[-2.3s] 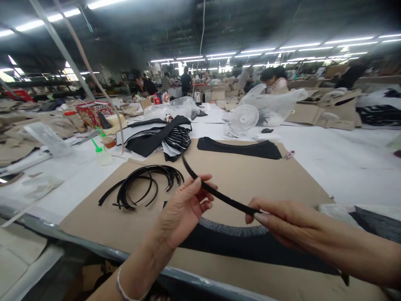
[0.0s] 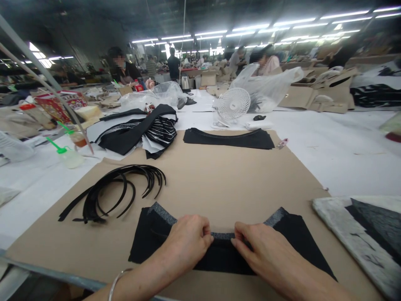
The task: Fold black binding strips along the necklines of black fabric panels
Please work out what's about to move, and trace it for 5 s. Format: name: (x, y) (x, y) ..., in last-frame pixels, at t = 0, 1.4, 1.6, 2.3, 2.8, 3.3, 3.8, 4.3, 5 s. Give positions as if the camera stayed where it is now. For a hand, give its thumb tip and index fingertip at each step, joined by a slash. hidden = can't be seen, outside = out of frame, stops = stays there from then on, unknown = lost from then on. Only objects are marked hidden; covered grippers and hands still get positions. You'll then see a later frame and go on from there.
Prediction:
black binding strip: (222, 242) (222, 243) (222, 241) (222, 237) (222, 237) (222, 237) (222, 237) (223, 234) (233, 237)
left hand: (209, 237)/(208, 243) (207, 239)/(207, 230) (208, 236)/(208, 239) (209, 231)/(210, 236) (208, 233)/(210, 237) (207, 231)/(209, 237) (208, 229)/(208, 235) (206, 229)/(211, 225) (220, 249)/(241, 240)
right hand: (238, 237)/(242, 250) (238, 238)/(243, 253) (238, 235)/(244, 252) (239, 233)/(242, 245) (239, 234)/(241, 245) (238, 234)/(241, 245) (239, 233)/(240, 242) (241, 235)/(242, 238) (271, 230)/(271, 233)

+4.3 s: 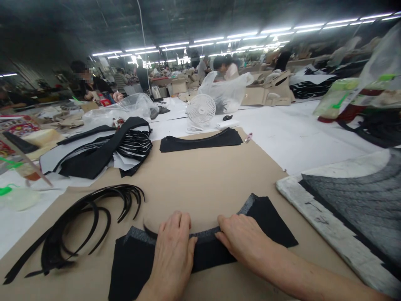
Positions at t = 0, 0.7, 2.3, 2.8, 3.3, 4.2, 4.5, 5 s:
black binding strip: (206, 236) (215, 236) (225, 233) (225, 233) (223, 232) (206, 245) (196, 245) (197, 242)
left hand: (188, 237)/(193, 230) (206, 252)/(222, 236) unknown
right hand: (222, 231)/(224, 234) (244, 220)/(246, 222) (256, 204)/(260, 205) (257, 201)/(259, 204) (253, 212)/(246, 214) unknown

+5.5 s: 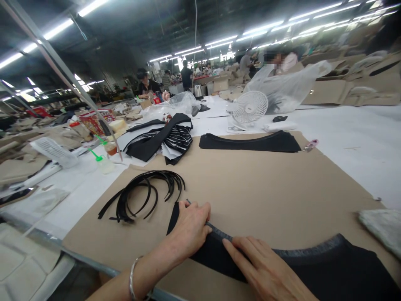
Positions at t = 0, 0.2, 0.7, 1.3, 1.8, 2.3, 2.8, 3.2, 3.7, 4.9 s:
black binding strip: (220, 240) (263, 259) (210, 236) (209, 236) (192, 219) (193, 218) (259, 251) (253, 251) stops
black fabric panel with curved neckline: (232, 266) (232, 266) (232, 266) (232, 266) (232, 266) (232, 266) (255, 266) (246, 273) (239, 265) (231, 259)
left hand: (209, 228)/(208, 224) (205, 223)/(202, 219) (191, 211)/(192, 210) (190, 212)/(189, 206) (186, 210)/(186, 204) (177, 220)/(192, 211) (178, 233)/(193, 223) (177, 237)/(192, 227) (186, 225)/(193, 221) (184, 219)/(190, 224)
right hand: (250, 265)/(223, 244) (235, 260)/(213, 239) (231, 253)/(213, 239) (222, 249)/(210, 238) (209, 238)/(197, 221) (205, 234)/(195, 221) (211, 244)/(202, 235) (204, 243)/(193, 232) (200, 230)/(195, 221) (199, 229)/(191, 229)

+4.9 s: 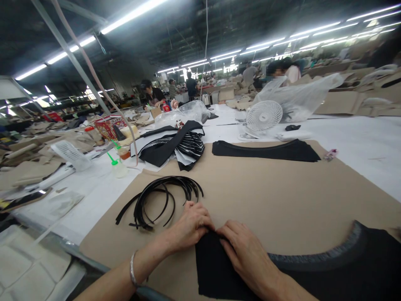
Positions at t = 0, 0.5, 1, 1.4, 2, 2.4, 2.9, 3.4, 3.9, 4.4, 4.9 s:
black binding strip: (288, 265) (287, 266) (286, 267) (283, 267) (285, 265) (291, 265) (296, 262) (307, 263) (308, 263) (293, 252) (301, 253)
black fabric panel with curved neckline: (290, 274) (290, 274) (288, 273) (285, 272) (287, 268) (295, 266) (300, 265) (244, 278) (259, 279) (258, 270) (256, 270)
left hand: (207, 227)/(215, 234) (209, 235)/(216, 234) (200, 245)/(211, 236) (202, 246)/(211, 235) (201, 247)/(210, 234) (199, 251)/(208, 238) (199, 252)/(208, 239) (199, 251)/(208, 239) (194, 243)/(208, 242) (198, 227)/(199, 226) (214, 235)/(226, 227)
right hand: (225, 239)/(216, 239) (230, 248)/(218, 246) (221, 244)/(211, 236) (223, 246)/(208, 235) (224, 245)/(207, 236) (229, 246)/(206, 228) (227, 244)/(206, 228) (222, 236)/(206, 226) (242, 256)/(235, 247) (243, 248)/(240, 246) (248, 251)/(242, 245)

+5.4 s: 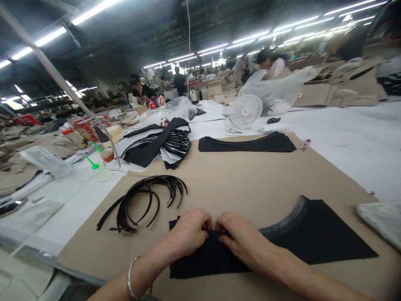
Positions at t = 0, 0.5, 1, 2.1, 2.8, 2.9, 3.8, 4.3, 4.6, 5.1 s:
black binding strip: (269, 237) (267, 238) (266, 237) (254, 237) (251, 237) (253, 239) (281, 234) (287, 231) (289, 232) (240, 245)
black fabric panel with curved neckline: (232, 258) (230, 260) (230, 260) (217, 262) (213, 264) (215, 266) (236, 263) (245, 262) (246, 262) (249, 261)
left hand: (203, 233)/(211, 235) (207, 234)/(212, 242) (203, 246)/(213, 238) (184, 239)/(199, 238) (184, 247)/(199, 231) (183, 244)/(198, 230) (189, 236)/(200, 228) (213, 244)/(229, 247) (219, 247)/(233, 243) (226, 253)/(237, 240)
right hand: (226, 238)/(220, 237) (223, 238)/(219, 245) (228, 245)/(218, 246) (219, 249)/(199, 239) (221, 251)/(199, 237) (222, 249)/(198, 235) (231, 250)/(227, 241) (240, 248)/(235, 246) (243, 246)/(239, 250) (252, 244)/(253, 256)

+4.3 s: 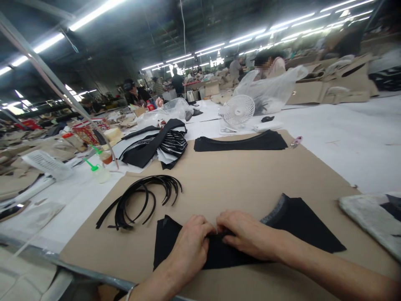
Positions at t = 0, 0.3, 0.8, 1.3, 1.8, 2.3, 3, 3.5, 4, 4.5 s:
black binding strip: (271, 223) (272, 224) (227, 237) (238, 238) (238, 239) (237, 241) (252, 241) (257, 241) (262, 240) (267, 245)
black fabric panel with curved neckline: (232, 253) (233, 253) (235, 251) (242, 253) (244, 254) (243, 255) (254, 256) (259, 256) (266, 258) (271, 262)
left hand: (203, 238)/(218, 240) (208, 240)/(222, 236) (214, 245)/(225, 233) (214, 248)/(231, 234) (218, 248)/(233, 234) (215, 252)/(231, 241) (229, 259)/(248, 239) (230, 255)/(252, 242) (241, 256)/(259, 239) (253, 263)/(268, 245)
right hand: (228, 240)/(224, 238) (230, 238)/(226, 242) (238, 236)/(240, 247) (254, 237)/(253, 246) (256, 238)/(254, 246) (257, 242)/(256, 250) (267, 242)/(268, 249) (272, 244)/(272, 241) (279, 245)/(282, 249) (282, 250)/(284, 253)

